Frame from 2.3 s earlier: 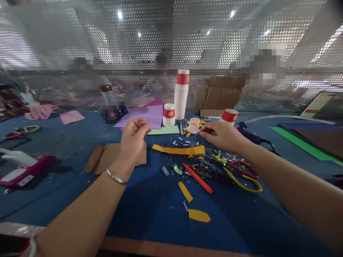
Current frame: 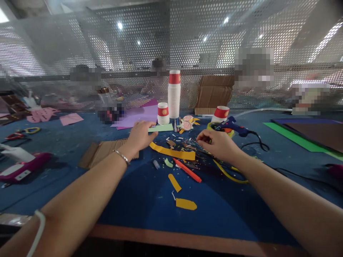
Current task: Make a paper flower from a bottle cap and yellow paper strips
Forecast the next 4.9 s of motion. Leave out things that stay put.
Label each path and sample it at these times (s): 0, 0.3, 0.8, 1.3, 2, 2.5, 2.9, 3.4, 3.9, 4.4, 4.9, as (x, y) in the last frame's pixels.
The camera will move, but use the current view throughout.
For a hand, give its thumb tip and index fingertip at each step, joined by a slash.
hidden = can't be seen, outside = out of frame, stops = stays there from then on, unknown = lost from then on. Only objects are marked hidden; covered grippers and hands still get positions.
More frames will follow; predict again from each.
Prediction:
red and white paper cup: (163, 111) (164, 111) (164, 102) (162, 99) (168, 111) (168, 111) (166, 103) (173, 109) (171, 118) (170, 118) (166, 117)
red and white paper cup: hidden hidden hidden (168, 108) (172, 143) stops
small dark thread snips: hidden hidden hidden hidden hidden hidden hidden hidden hidden (192, 166) (192, 152)
left hand: (157, 132)/(157, 126) (163, 108)/(159, 100) (167, 100)/(160, 93) (164, 96)/(160, 94) (173, 107)/(171, 99) (172, 102)/(169, 98) (167, 96)/(165, 96) (161, 98)/(161, 104) (159, 121)/(161, 123) (160, 122)/(161, 125) (162, 126)/(162, 128)
right hand: (200, 142)/(198, 143) (202, 140)/(200, 142) (204, 138)/(203, 142) (205, 138)/(205, 141) (202, 140)/(201, 144) (203, 140)/(202, 143) (203, 140)/(202, 143) (204, 140)/(203, 142) (200, 160)/(203, 162) (206, 172)/(203, 171) (204, 161)/(208, 161)

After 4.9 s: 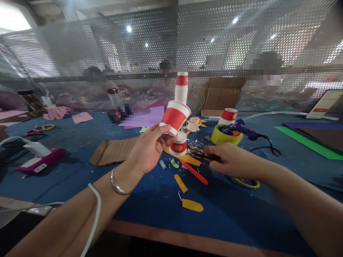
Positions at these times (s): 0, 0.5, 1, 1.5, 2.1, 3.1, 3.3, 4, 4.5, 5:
red and white paper cup: (174, 118) (161, 112) (162, 114) (161, 114) (186, 129) (177, 118) (177, 118) (175, 118) (174, 118) (177, 120)
small dark thread snips: (199, 153) (196, 143) (189, 133) (197, 121) (210, 119) (184, 136) (182, 137) stops
left hand: (170, 126)/(170, 128) (164, 122)/(161, 119) (166, 122)/(159, 120) (165, 122)/(153, 118) (184, 137)/(175, 131) (180, 137)/(164, 123) (181, 137)/(164, 123) (179, 135)/(162, 121) (179, 136)/(162, 119) (180, 138)/(163, 124)
right hand: (211, 162)/(215, 163) (193, 149)/(189, 140) (185, 137)/(191, 138) (191, 128)/(195, 129) (198, 123)/(202, 126) (189, 135)/(184, 150) (186, 135)/(183, 152) (182, 136)/(187, 152) (182, 136)/(183, 152) (182, 134)/(183, 151)

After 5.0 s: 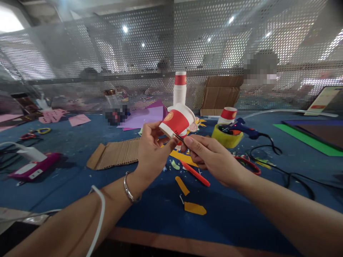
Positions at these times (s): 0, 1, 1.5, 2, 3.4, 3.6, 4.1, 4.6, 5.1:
red and white paper cup: (177, 121) (176, 121) (176, 122) (177, 122) (183, 124) stops
small dark thread snips: (181, 139) (180, 139) (181, 139) (181, 139) (186, 142) stops
left hand: (181, 140)/(163, 126) (182, 139)/(162, 125) (182, 139)/(163, 125) (182, 141)/(165, 126) (186, 144)/(171, 130) (186, 145)/(171, 129) (188, 147)/(172, 130) (185, 144)/(174, 126) (186, 147)/(172, 129)
right hand: (183, 136)/(184, 153) (184, 136)/(184, 154) (184, 136)/(185, 154) (183, 136)/(185, 153) (185, 134)/(187, 151) (185, 135)/(190, 151) (185, 136)/(195, 154) stops

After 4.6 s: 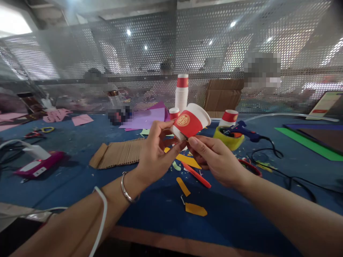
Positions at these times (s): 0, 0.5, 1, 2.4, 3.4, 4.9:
left hand: (188, 146)/(177, 128) (188, 148)/(175, 130) (190, 147)/(176, 129) (187, 143)/(177, 130) (185, 141)/(175, 126) (184, 137)/(176, 130)

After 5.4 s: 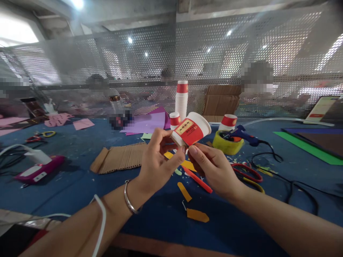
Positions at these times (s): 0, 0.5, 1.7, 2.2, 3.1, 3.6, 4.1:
red and white paper cup: (191, 131) (192, 131) (192, 130) (190, 129) (194, 129) (187, 124) (192, 130)
left hand: (187, 150)/(178, 138) (188, 154)/(181, 138) (184, 138)/(177, 134) (187, 149)/(179, 135) (190, 150)/(181, 131) (182, 137)/(172, 128) (192, 149)/(179, 136)

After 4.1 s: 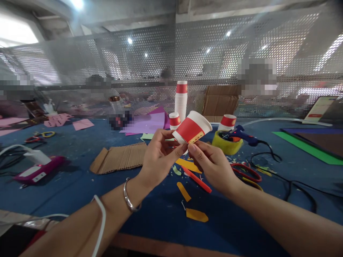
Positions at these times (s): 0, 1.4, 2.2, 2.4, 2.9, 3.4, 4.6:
left hand: (190, 148)/(178, 136) (187, 148)/(171, 130) (187, 147)/(173, 131) (186, 146)/(173, 131) (186, 147)/(175, 131) (187, 153)/(178, 132) (184, 140)/(178, 132)

